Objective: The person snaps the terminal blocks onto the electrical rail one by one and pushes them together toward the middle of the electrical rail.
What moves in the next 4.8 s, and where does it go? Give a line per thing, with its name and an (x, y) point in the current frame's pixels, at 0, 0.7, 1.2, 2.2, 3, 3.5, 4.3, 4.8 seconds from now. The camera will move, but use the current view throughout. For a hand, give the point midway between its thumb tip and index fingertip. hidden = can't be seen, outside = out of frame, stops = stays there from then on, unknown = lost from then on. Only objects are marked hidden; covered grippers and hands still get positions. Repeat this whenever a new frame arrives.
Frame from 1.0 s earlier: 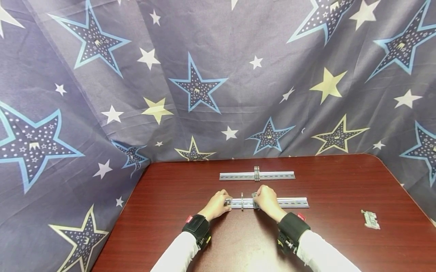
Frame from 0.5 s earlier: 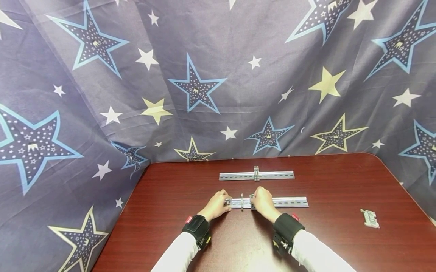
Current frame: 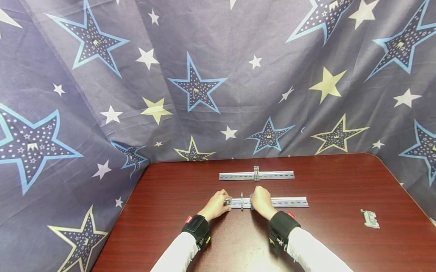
right hand: (245, 198) (244, 193) (243, 192) (243, 193) (264, 190) (285, 189) (317, 193) (334, 197)

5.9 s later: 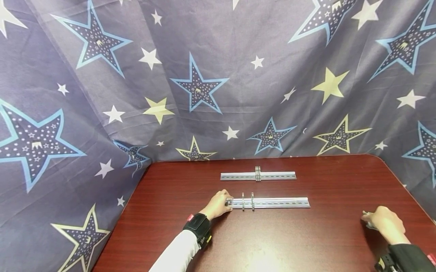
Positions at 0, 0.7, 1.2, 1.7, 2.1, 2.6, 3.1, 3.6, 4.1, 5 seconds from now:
gray terminal block: (370, 220) (368, 218) (363, 215) (361, 216) (356, 214) (338, 207) (318, 201) (300, 198) (282, 198) (267, 202)
right hand: (359, 216) (360, 217) (356, 217) (352, 213) (348, 211) (330, 204) (311, 198) (293, 195) (276, 194) (260, 197)

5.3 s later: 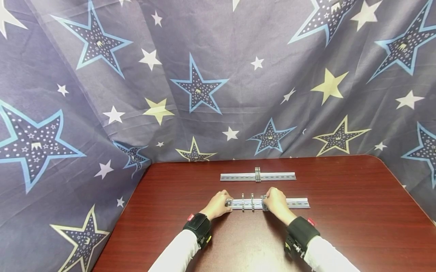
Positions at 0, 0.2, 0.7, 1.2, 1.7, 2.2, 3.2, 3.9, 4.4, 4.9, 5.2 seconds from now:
right hand: (258, 198) (257, 198) (258, 197) (256, 195) (255, 192) (253, 191) (256, 193) (255, 196) (255, 197) (268, 193) (275, 195)

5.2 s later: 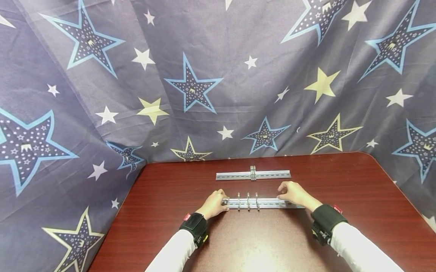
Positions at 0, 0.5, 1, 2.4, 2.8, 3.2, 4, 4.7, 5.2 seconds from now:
left hand: (221, 205) (221, 204) (221, 204) (241, 197) (240, 198) (243, 199) (248, 199) (247, 197) (238, 195)
right hand: (270, 194) (277, 200) stops

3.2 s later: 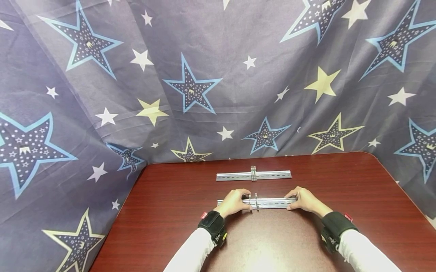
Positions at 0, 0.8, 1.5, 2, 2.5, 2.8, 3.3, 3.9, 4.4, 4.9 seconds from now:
gray terminal block: (239, 202) (239, 202) (239, 202) (239, 202) (239, 202) (238, 202) (239, 202) (247, 202) (253, 201) (254, 201)
left hand: (243, 200) (248, 199) (247, 198) (238, 196) (232, 198) (231, 200) (231, 200) (240, 200) (245, 200) (246, 200)

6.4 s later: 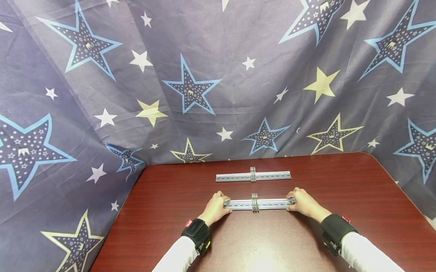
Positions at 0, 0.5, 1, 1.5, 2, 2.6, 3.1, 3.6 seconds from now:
silver slotted electrical rail: (260, 204) (259, 204) (258, 201) (257, 199) (256, 196) (256, 192) (255, 190) hidden
gray terminal block: (253, 202) (252, 202) (251, 200) (250, 197) (250, 194) (250, 190) (249, 188) hidden
gray terminal block: (255, 202) (254, 202) (253, 200) (252, 197) (252, 194) (252, 190) (251, 188) hidden
gray terminal block: (257, 202) (256, 202) (255, 200) (254, 197) (254, 194) (254, 190) (253, 188) hidden
left hand: (223, 204) (222, 204) (221, 202) (221, 199) (221, 197) (220, 193) (221, 191) unknown
right hand: (278, 204) (276, 203) (275, 201) (274, 198) (273, 196) (272, 192) (271, 189) unknown

